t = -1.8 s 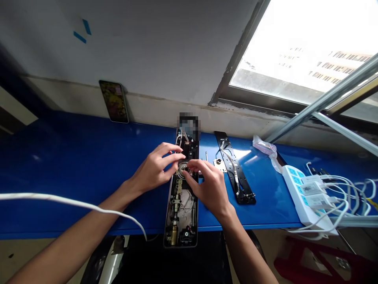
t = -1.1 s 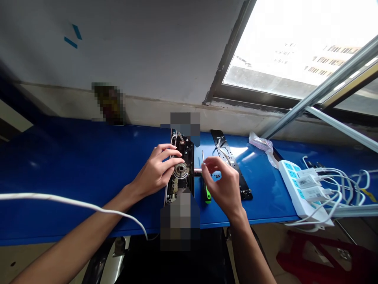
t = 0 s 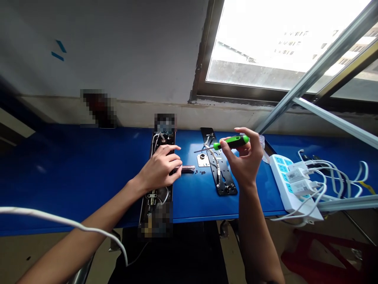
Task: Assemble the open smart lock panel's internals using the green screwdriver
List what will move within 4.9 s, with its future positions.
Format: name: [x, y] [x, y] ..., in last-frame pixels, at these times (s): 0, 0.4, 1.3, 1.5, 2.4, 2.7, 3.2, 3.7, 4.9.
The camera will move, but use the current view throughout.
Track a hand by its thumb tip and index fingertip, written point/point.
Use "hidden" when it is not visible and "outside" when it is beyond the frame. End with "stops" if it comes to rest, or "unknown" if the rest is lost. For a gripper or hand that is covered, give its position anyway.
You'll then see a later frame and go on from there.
green and black screwdriver: [227, 144] [217, 140] [210, 146] [207, 147] [199, 136] [197, 137] [198, 138] [191, 139] [155, 146]
small black screw: hidden hidden hidden [194, 173] [163, 161] [162, 161] [160, 165] [158, 166] hidden
left hand: [182, 167]/[181, 168] [181, 165]/[181, 166] [185, 163]/[186, 164] [185, 164]/[189, 165] [160, 170]/[163, 162] [160, 166]/[163, 163] [160, 168]/[163, 166] [162, 172]/[160, 170] [147, 173]/[159, 172]
right hand: [220, 145]/[235, 130] [210, 139]/[218, 123] [202, 145]/[210, 132] [200, 147]/[207, 133] [196, 127]/[208, 120] [195, 128]/[207, 121] [196, 128]/[209, 121] [187, 129]/[201, 118] [154, 159]/[148, 123]

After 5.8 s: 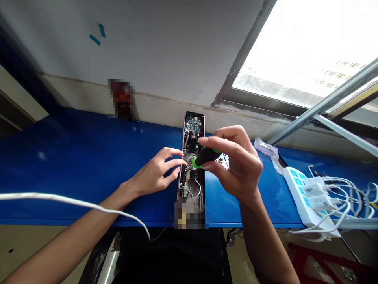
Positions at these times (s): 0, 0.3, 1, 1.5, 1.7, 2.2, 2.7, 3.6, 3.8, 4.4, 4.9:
green and black screwdriver: [204, 157] [205, 155] [200, 152] [206, 152] [201, 150] [203, 155] [205, 154] [268, 155] [264, 160] [254, 162] [274, 163]
left hand: [178, 169]/[186, 165] [178, 169]/[186, 165] [179, 170]/[186, 166] [180, 170]/[187, 166] [180, 169]/[187, 166] [179, 169]/[187, 165] [180, 169]/[187, 165] [220, 164]/[221, 168] [220, 168]/[216, 175] [218, 171]/[213, 176] [216, 177]/[217, 178]
right hand: [206, 164]/[204, 139] [203, 158]/[204, 137] [207, 154]/[201, 135] [200, 156]/[202, 135] [209, 151]/[201, 127] [202, 159]/[202, 136] [195, 166]/[198, 139] [249, 164]/[285, 138] [251, 167]/[274, 145] [244, 168]/[262, 151] [258, 167]/[293, 150]

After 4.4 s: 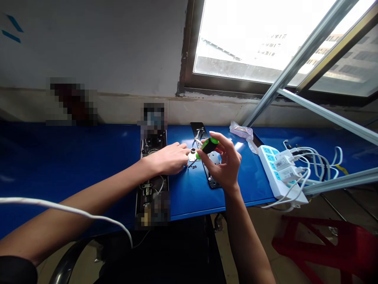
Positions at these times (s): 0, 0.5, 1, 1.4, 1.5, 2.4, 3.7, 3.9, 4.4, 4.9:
green and black screwdriver: [206, 148] [210, 146] [186, 140] [161, 131] [151, 131] [121, 139] [119, 137] [121, 140] [113, 137] [115, 136]
small black screw: hidden [182, 166] [150, 169] [137, 167] [135, 166] hidden hidden hidden hidden hidden
left hand: [185, 163]/[181, 169] [181, 169]/[183, 171] [158, 173]/[161, 171] [150, 173]/[147, 171] [149, 171]/[146, 168] [135, 172]/[146, 166] [140, 172]/[146, 160] stops
right hand: [201, 156]/[210, 135] [201, 153]/[220, 128] [175, 151]/[204, 116] [156, 144]/[172, 99] [149, 145]/[158, 93] [126, 151]/[104, 110] [138, 133]/[105, 103] [128, 143]/[109, 115] [131, 137]/[99, 107] [136, 135]/[100, 105]

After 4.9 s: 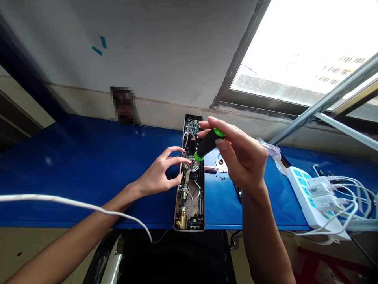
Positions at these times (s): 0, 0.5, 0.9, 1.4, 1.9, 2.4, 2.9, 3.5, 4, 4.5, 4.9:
green and black screwdriver: [206, 145] [210, 152] [210, 154] [202, 147] [212, 150] [247, 151] [247, 156] [254, 158] [266, 156] [260, 155] [266, 157]
small black screw: hidden hidden hidden hidden hidden hidden hidden [232, 177] [209, 175] [206, 174] [208, 177]
left hand: [182, 175]/[190, 164] [182, 176]/[190, 164] [183, 177]/[191, 164] [184, 177]/[191, 164] [184, 176]/[191, 161] [212, 171]/[219, 168] [217, 176]/[222, 178] [212, 178]/[218, 172] [202, 176]/[204, 175] [204, 178]/[203, 176] [203, 180]/[203, 178]
right hand: [216, 146]/[212, 122] [209, 155]/[214, 131] [207, 157]/[212, 132] [195, 157]/[196, 130] [200, 163]/[214, 132] [235, 157]/[258, 130] [239, 161]/[250, 141] [242, 161]/[264, 140] [249, 159]/[295, 137] [242, 158]/[280, 136] [248, 158]/[288, 137]

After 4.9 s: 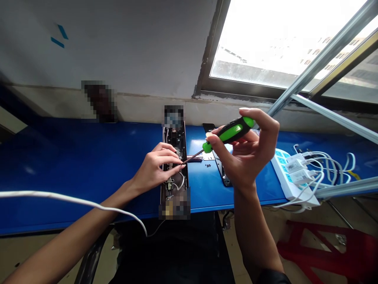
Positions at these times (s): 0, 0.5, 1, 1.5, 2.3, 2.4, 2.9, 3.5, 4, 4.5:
green and black screwdriver: [224, 136] [226, 137] [206, 141] [193, 141] [194, 141] [194, 144] [195, 145] [194, 145] [203, 140] [204, 149]
left hand: [184, 168]/[184, 166] [185, 169]/[184, 166] [180, 172]/[182, 161] [179, 172]/[181, 162] [178, 170]/[181, 162] [178, 170]/[181, 162] [177, 170]/[181, 162] [177, 170]/[180, 162] [178, 170]/[181, 159] [186, 151]/[191, 143]
right hand: [211, 140]/[240, 114] [213, 136]/[243, 119] [196, 145]/[211, 124] [199, 143]/[194, 120] [206, 139]/[198, 118] [198, 145]/[199, 125] [201, 144]/[197, 124] [198, 145]/[196, 126] [204, 145]/[209, 118] [203, 149]/[209, 146]

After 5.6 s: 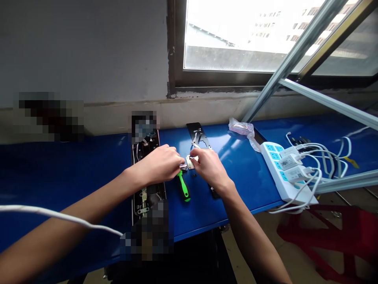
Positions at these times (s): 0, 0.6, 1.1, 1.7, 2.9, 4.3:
square metal cover plate: [190, 162] [188, 159] [188, 160] [153, 180] [149, 187] [149, 187]
white sleeved connector cable: [197, 141] [197, 141] [197, 141] [197, 141] [202, 153] [165, 178]
left hand: [179, 166]/[176, 171] [174, 158]/[180, 155] [178, 159]/[181, 158] [138, 158]/[150, 156] [190, 163]/[192, 165] [149, 127]/[153, 122]
right hand: [192, 158]/[190, 158] [192, 155]/[185, 151] [192, 154]/[183, 148] [152, 176]/[145, 169] [204, 157]/[203, 155] [153, 137]/[156, 143]

